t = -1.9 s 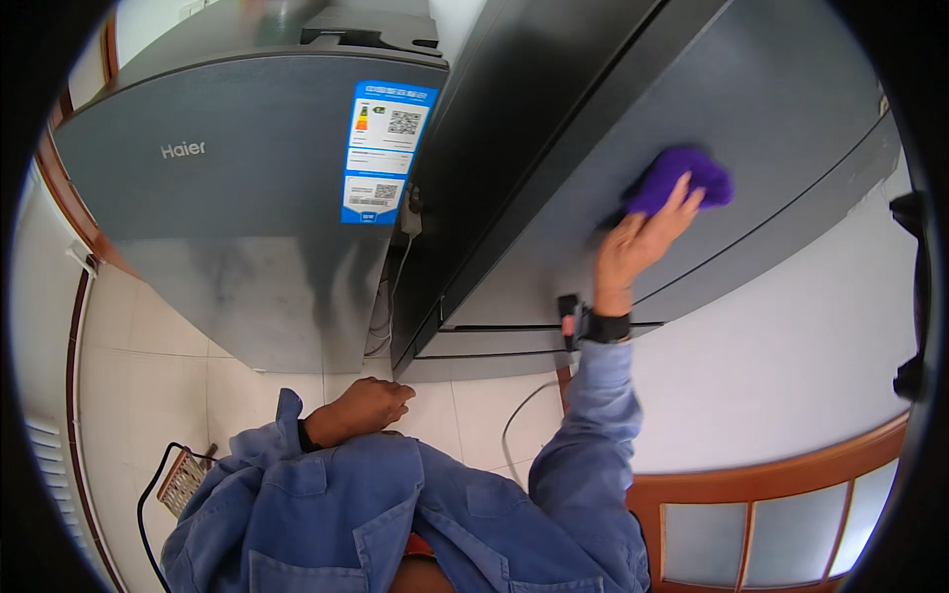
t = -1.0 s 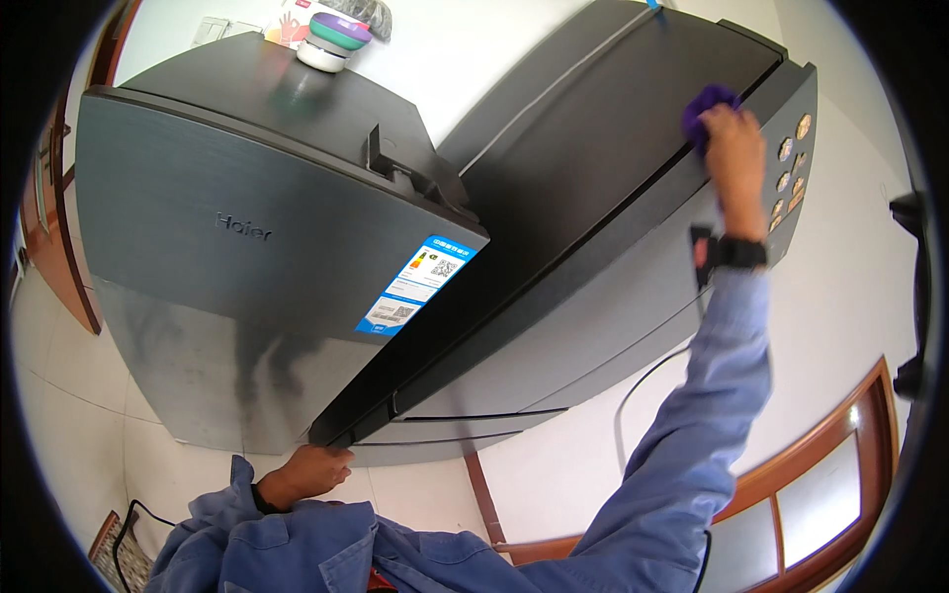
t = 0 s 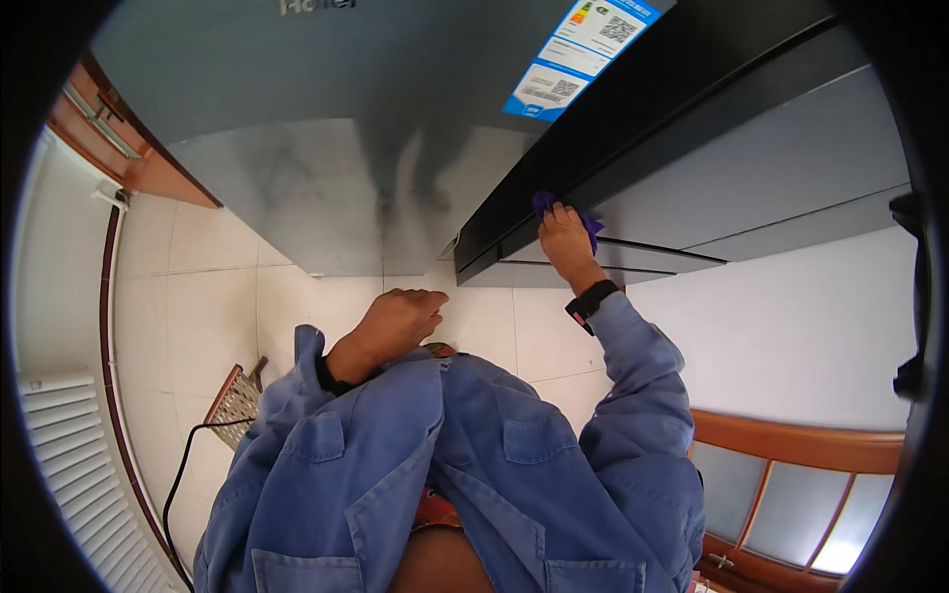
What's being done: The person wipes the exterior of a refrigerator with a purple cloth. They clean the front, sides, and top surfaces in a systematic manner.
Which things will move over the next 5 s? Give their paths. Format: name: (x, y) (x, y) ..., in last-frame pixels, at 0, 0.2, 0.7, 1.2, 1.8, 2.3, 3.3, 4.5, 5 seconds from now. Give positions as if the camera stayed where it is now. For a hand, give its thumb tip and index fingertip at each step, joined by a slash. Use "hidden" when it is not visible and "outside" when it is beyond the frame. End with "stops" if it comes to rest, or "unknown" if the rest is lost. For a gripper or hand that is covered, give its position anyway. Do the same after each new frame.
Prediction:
purple cloth: (568, 218) (644, 165) (768, 198) (819, 204) (723, 227) (717, 222) (594, 210) (597, 280) (618, 248)
left hand: (434, 319)/(441, 301) (435, 310)/(440, 292) (485, 306)/(490, 292) (491, 297)/(495, 282) (482, 310)/(488, 295) (495, 319)/(503, 304) (482, 333)/(486, 316) (480, 321)/(486, 305) (557, 321)/(560, 308)
right hand: (548, 232)/(546, 217) (626, 196)/(631, 171) (756, 191)/(788, 192) (819, 192)/(829, 198) (731, 217)/(740, 221) (709, 218)/(727, 224) (552, 202)/(555, 187) (584, 293)/(591, 278) (624, 254)/(629, 246)

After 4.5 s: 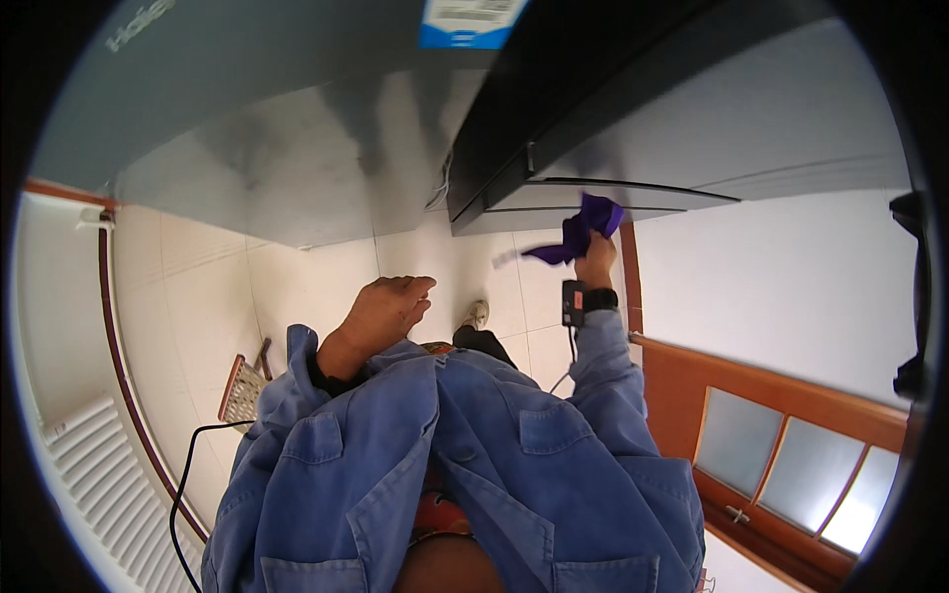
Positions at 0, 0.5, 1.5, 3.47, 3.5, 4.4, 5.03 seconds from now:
purple cloth: (587, 227) (611, 188) (805, 147) (774, 187) (764, 188) (663, 201) (476, 206)
left hand: (424, 304)/(429, 285) (519, 295)/(523, 278) (604, 276)/(606, 263) (667, 248)/(667, 236) (667, 249)/(668, 238) (624, 303)/(625, 285) (546, 326)/(544, 311)
right hand: (572, 243)/(580, 225) (619, 194)/(626, 184) (787, 157)/(810, 150) (783, 187)/(783, 188) (773, 186)/(775, 188) (676, 191)/(673, 191) (495, 211)/(495, 189)

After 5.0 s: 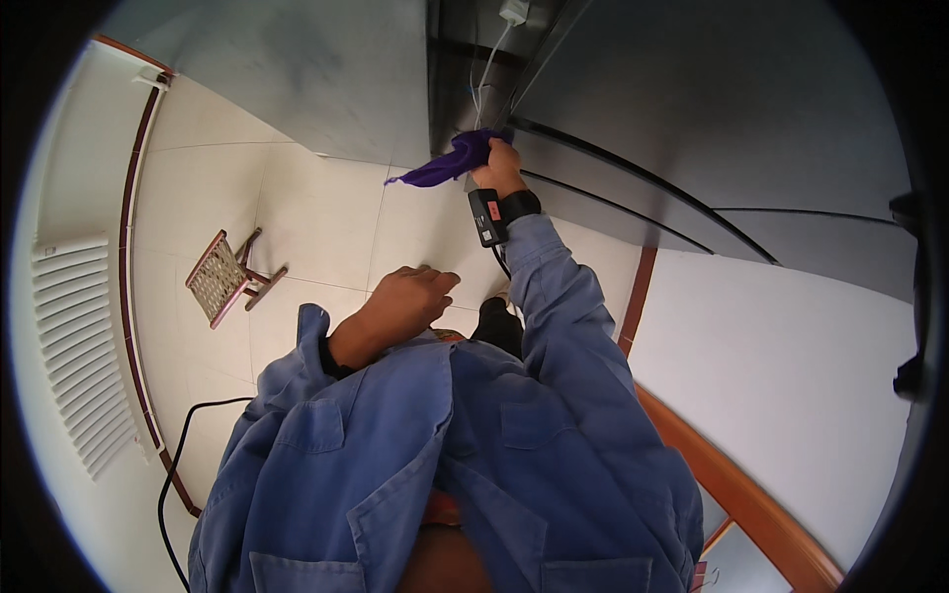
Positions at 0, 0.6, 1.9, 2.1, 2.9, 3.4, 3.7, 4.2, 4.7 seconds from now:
purple cloth: (457, 156) (632, 211) (477, 185) (452, 176) (675, 250) (543, 207) (408, 187) (315, 238) (242, 287)
left hand: (446, 303)/(450, 284) (487, 334)/(496, 315) (436, 371)/(437, 355) (410, 369)/(412, 350) (519, 372)/(521, 357) (500, 377)/(501, 361) (455, 384)/(450, 368) (285, 299)/(275, 272) (238, 278)/(225, 263)
right hand: (476, 166)/(486, 144) (637, 223)/(656, 205) (477, 194)/(493, 175) (455, 188)/(465, 168) (677, 242)/(681, 240) (549, 196)/(540, 194) (426, 174)/(409, 166) (328, 231)/(312, 215) (241, 311)/(236, 261)

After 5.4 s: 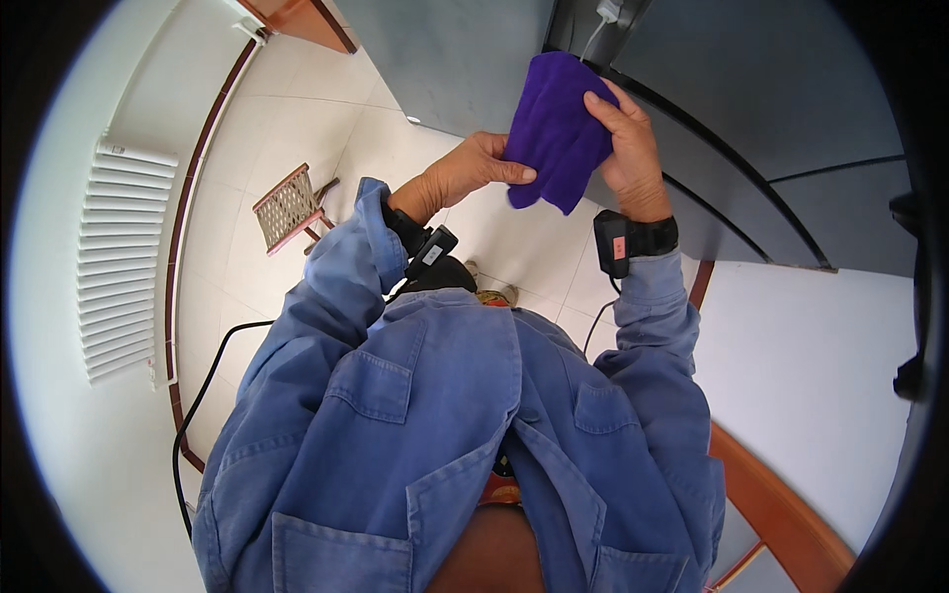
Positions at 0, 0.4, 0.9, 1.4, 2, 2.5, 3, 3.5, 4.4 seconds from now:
purple cloth: (558, 130) (574, 116) (495, 130) (474, 143) outside hidden hidden hidden hidden
left hand: (537, 173)/(544, 149) (519, 112)/(532, 116) (494, 121)/(502, 116) (463, 151)/(471, 138) (379, 150)/(391, 137) (319, 118)/(332, 105) (281, 119)/(293, 109) (270, 107)/(279, 98) (249, 88)/(258, 80)
right hand: (586, 95)/(578, 78) (600, 93)/(584, 77) (513, 131)/(522, 80) (488, 138)/(489, 124) outside unknown

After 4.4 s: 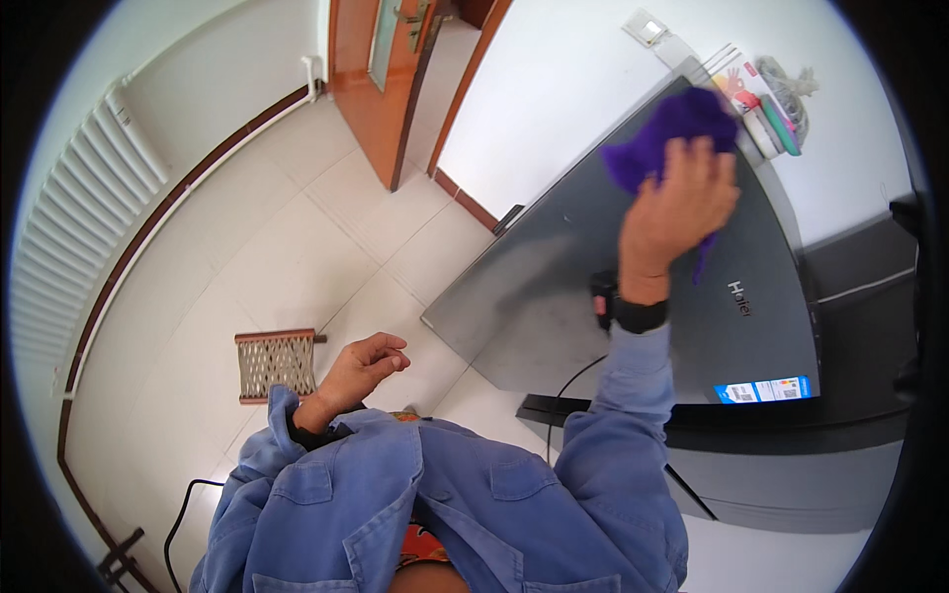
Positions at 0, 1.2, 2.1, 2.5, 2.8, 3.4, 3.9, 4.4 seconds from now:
purple cloth: (675, 138) (571, 229) (647, 382) (662, 394) (654, 377) (673, 282) (687, 172) (607, 125)
left hand: (398, 361)/(405, 348) (366, 299)/(379, 296) (416, 298)/(429, 295) (422, 299)/(432, 295) (430, 309)/(441, 306) (444, 271)/(452, 271) (426, 196)/(438, 201) (412, 182)/(426, 188)
right hand: (648, 171)/(662, 146) (573, 260)/(587, 237) (655, 382)/(668, 396) (660, 393)/(672, 411) (644, 377)/(663, 391) (646, 286)/(679, 283) (668, 186)/(705, 173) (596, 141)/(609, 119)

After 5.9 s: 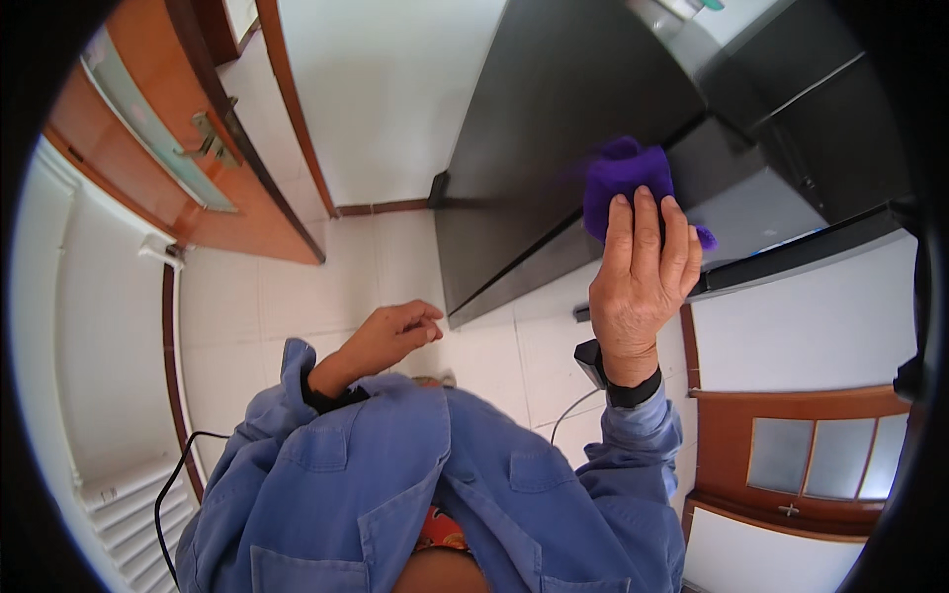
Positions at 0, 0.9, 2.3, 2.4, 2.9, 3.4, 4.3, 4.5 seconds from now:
purple cloth: (630, 190) (526, 102) (566, 46) (535, 59) (592, 9) (526, 6) outside (503, 56)
left hand: (430, 332)/(439, 320) (330, 274)/(343, 265) (336, 254)/(348, 247) (343, 254)/(355, 247) (325, 228)/(337, 223) (289, 199)/(301, 195) (297, 204)/(310, 200) (283, 213)/(295, 207)
right hand: (607, 241)/(615, 212) (537, 101)/(536, 78) (559, 56)/(562, 34) (529, 65)/(529, 46) (582, 27)/(582, 9) (516, 18)/(518, 11) outside (496, 69)/(500, 62)

